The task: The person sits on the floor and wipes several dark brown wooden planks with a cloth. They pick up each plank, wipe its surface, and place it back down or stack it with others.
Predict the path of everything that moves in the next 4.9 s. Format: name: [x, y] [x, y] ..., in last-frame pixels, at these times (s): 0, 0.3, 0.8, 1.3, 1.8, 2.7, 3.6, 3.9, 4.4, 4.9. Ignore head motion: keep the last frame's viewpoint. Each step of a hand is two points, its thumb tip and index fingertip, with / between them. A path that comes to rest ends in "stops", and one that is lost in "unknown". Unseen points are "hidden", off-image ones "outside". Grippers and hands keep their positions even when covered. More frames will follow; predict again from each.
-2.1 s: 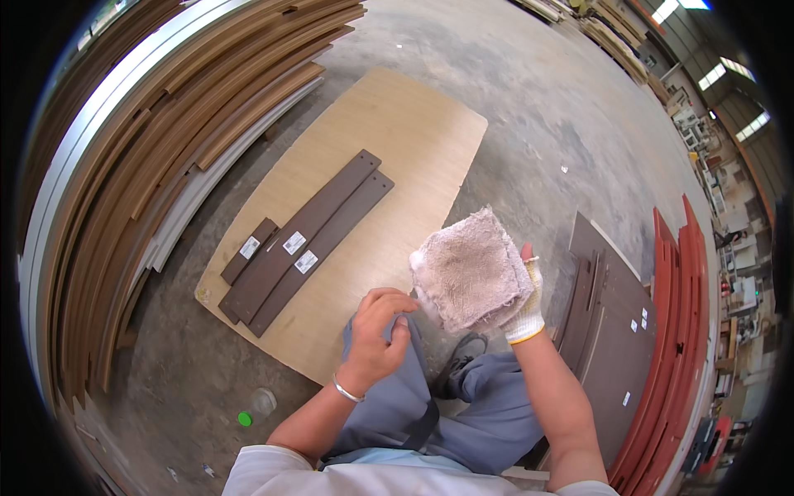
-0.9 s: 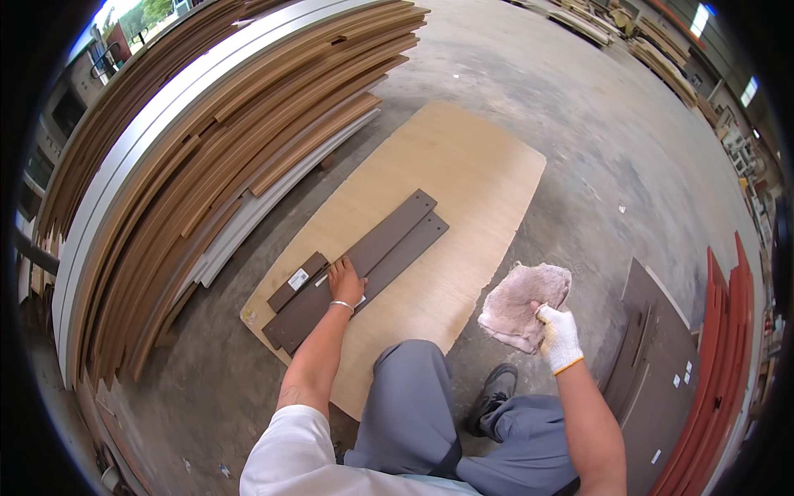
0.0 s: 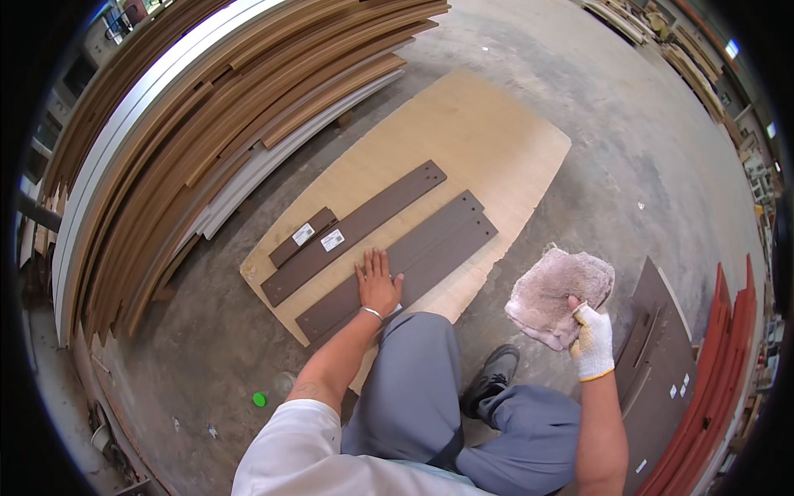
pinkish folded cloth: [558, 295] [562, 296] [558, 291] [567, 286] [561, 282] [556, 280] [465, 284] [499, 271] [507, 263] [493, 269]
clear bottle with green cap: [275, 389] [275, 389] [275, 389] [275, 389] [275, 389] [275, 389] [327, 293] [442, 249] [454, 233] [433, 238]
long dark brown plank: [407, 278] [417, 301] stops
long dark brown plank: [395, 258] [400, 279] stops
long dark brown plank: [349, 229] [349, 229] [385, 258] [378, 262] [381, 251] stops
left hand: [399, 275]/[381, 251] [385, 257]/[363, 235] [412, 290]/[402, 263] [409, 286]/[403, 263] [405, 301]/[386, 275] [362, 355]/[345, 338] [320, 304]/[306, 279] [411, 239]/[422, 230] [420, 221]/[426, 220] [403, 233]/[412, 229]
right hand: [572, 300]/[572, 286] [576, 302]/[578, 285] [574, 296]/[576, 278] [587, 286]/[582, 273] [581, 281]/[575, 270] [580, 273]/[567, 263] [475, 287]/[465, 274] [514, 267]/[501, 258] [535, 257]/[513, 243] [528, 260]/[501, 245]

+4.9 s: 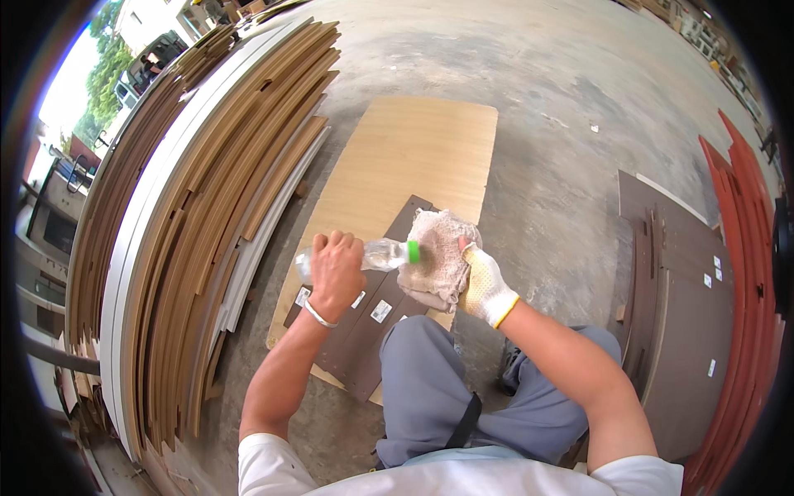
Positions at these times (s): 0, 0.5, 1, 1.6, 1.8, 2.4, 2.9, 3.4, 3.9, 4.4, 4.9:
pinkish folded cloth: [438, 258] [476, 249] [500, 235] [438, 267] [463, 224] [424, 191] [390, 256] [434, 210] [477, 223] [461, 232] [386, 303]
clear bottle with green cap: [361, 257] [335, 234] [327, 239] stops
left hand: [353, 263]/[356, 257] [351, 234]/[335, 234] [379, 326]/[353, 316] [383, 340]/[363, 323] [385, 341]/[362, 325] [390, 338]/[362, 326] [388, 343]/[361, 332] [390, 335]/[363, 323] [385, 338]/[358, 325] stops
right hand: [462, 236]/[437, 235] [508, 228]/[484, 226] [498, 236]/[496, 241] [438, 277]/[439, 257] [450, 245]/[459, 225] [416, 210]/[416, 196] [396, 272]/[387, 258] [434, 231]/[438, 212] [471, 246]/[474, 220] [455, 257]/[456, 234] [390, 324]/[378, 317]

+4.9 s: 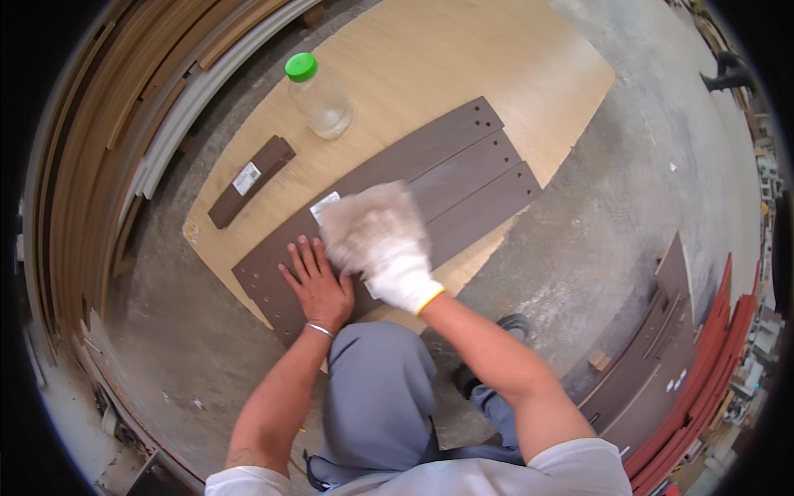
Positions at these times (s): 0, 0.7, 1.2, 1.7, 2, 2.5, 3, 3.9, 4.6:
pinkish folded cloth: [371, 226] [450, 247] [400, 233] [310, 209] [274, 320] [258, 280] [286, 294] [423, 175] [340, 295]
left hand: [344, 271]/[313, 240] [351, 265]/[321, 235] [353, 265]/[324, 236] [408, 251]/[380, 217] [416, 248]/[388, 209] [411, 246]/[382, 209] [411, 246]/[383, 209] [285, 296]/[261, 271] [286, 294]/[271, 266]
right hand: [365, 261]/[351, 241] [441, 279]/[433, 246] [415, 261]/[388, 241] [325, 244]/[304, 218] [288, 341]/[288, 340] [283, 300]/[267, 298] [314, 307]/[289, 304] [430, 210]/[420, 181] [352, 320]/[337, 304]

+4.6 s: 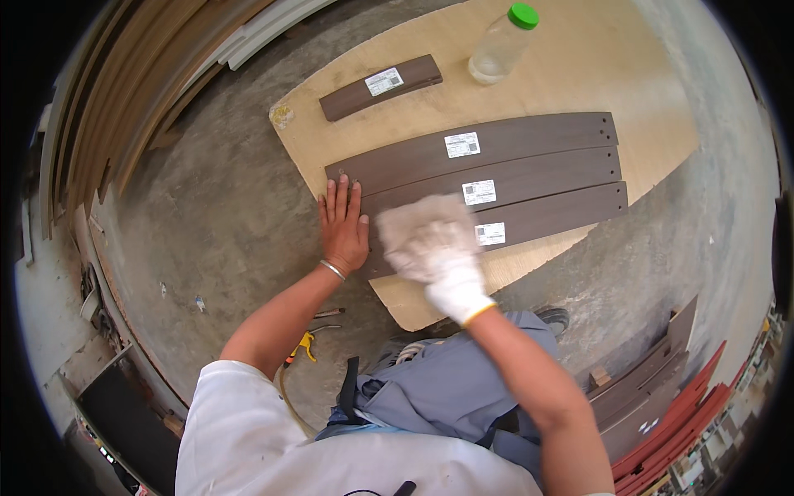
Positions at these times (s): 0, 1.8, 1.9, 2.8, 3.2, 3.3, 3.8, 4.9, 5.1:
pinkish folded cloth: [427, 233] [474, 256] [487, 250] [560, 147] [603, 187] [581, 198] [613, 237] [544, 195] [611, 185]
long dark brown plank: [500, 229] [500, 229] [500, 229] [500, 229] [500, 229] [500, 229] [535, 236] [528, 244] [538, 242]
left hand: [362, 216]/[356, 183] [412, 234]/[415, 180] [408, 235]/[410, 180] [416, 220]/[397, 177] [418, 218]/[407, 177] [444, 234]/[447, 194] [463, 247]/[486, 220] [470, 257]/[472, 210] [469, 259]/[468, 211]
right hand: [431, 261]/[420, 241] [470, 287]/[461, 281] [489, 281]/[478, 274] [545, 177]/[550, 155] [581, 207]/[597, 189] [556, 222]/[568, 199] [613, 244]/[607, 233] [554, 196]/[561, 180] [587, 187]/[594, 171]

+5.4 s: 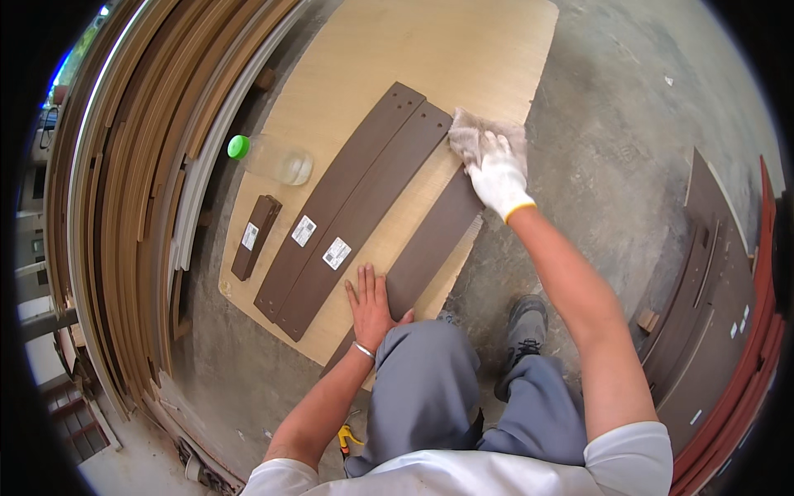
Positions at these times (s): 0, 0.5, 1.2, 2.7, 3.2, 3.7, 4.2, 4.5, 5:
pinkish folded cloth: [486, 141] [430, 250] [413, 296] [329, 349] [344, 364] [341, 357] [382, 266] [431, 252] [351, 374]
left hand: [407, 312]/[376, 276] [410, 313]/[381, 276] [425, 261]/[394, 266] [445, 273]/[423, 246] [447, 272]/[421, 245] [439, 277]/[415, 248] [437, 285]/[435, 264] [357, 323]/[347, 318] [350, 332]/[339, 333]
right hand: [465, 173]/[468, 146] [445, 261]/[426, 239] [435, 326]/[411, 313] [353, 363]/[336, 363] [357, 364]/[341, 368] [354, 370]/[345, 372] [411, 269]/[385, 263] [458, 271]/[434, 263] [373, 384]/[357, 383]

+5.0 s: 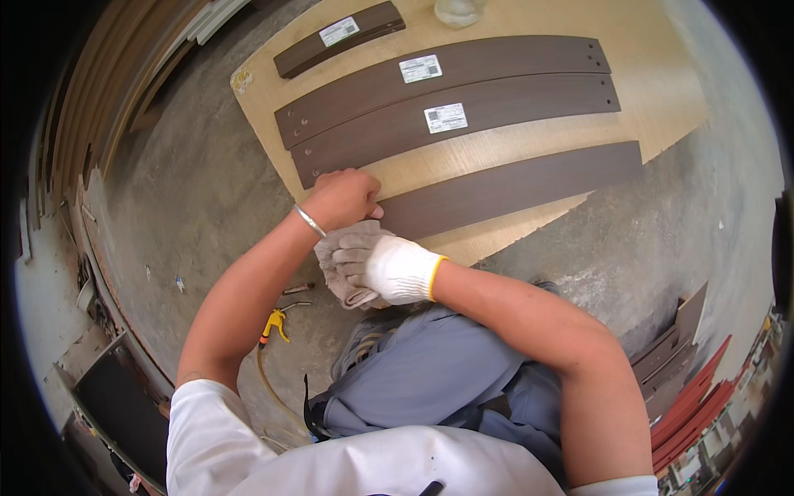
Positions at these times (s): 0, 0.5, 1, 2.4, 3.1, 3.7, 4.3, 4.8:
pinkish folded cloth: [351, 262] [388, 252] [367, 261] [531, 211] [370, 252] [532, 165] [653, 208] [556, 296]
long dark brown plank: [478, 197] [478, 197] [478, 197] [478, 197] [478, 197] [478, 197] [508, 167] [564, 158]
left hand: [378, 212]/[362, 205] [382, 211]/[364, 202] [382, 212]/[369, 204] [382, 212]/[366, 201] [369, 210]/[356, 202] [446, 238]/[454, 208] [425, 221]/[433, 161] [515, 192]/[530, 170]
right hand: [372, 286]/[353, 276] [410, 274]/[389, 257] [379, 277]/[360, 260] [543, 247]/[528, 223] [398, 269]/[379, 260] [513, 200]/[512, 164] [660, 221]/[652, 212] [573, 286]/[574, 267]

